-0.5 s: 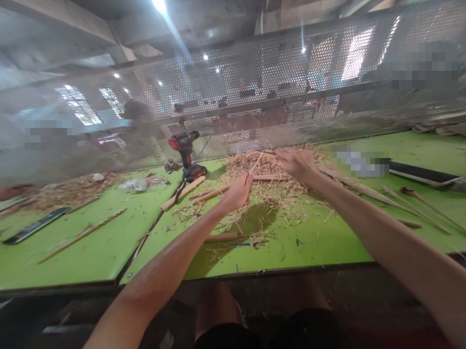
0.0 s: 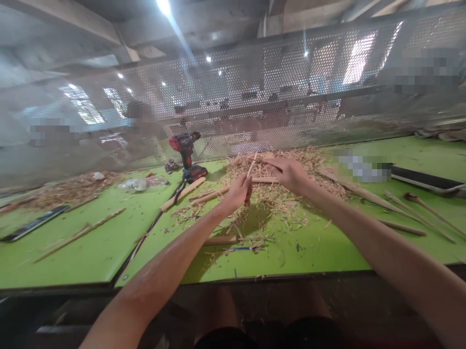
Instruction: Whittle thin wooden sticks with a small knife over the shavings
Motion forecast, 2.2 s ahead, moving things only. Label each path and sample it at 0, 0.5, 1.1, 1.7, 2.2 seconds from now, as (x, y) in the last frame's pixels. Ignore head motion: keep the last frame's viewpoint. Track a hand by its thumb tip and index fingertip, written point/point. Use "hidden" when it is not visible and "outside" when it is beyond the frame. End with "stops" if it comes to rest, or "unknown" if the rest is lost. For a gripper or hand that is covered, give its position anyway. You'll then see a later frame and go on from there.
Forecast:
thin wooden stick: (250, 169) (254, 170) (259, 173) (258, 175) (255, 178)
small carving knife: (269, 163) (281, 153) (280, 154) (279, 158) (275, 158)
left hand: (256, 173)/(248, 182) (253, 171)/(241, 188) (257, 176)/(242, 191) stops
right hand: (267, 167)/(261, 168) (272, 160)/(272, 162) (270, 162)/(276, 164) (272, 162)/(277, 165) (271, 164)/(272, 169)

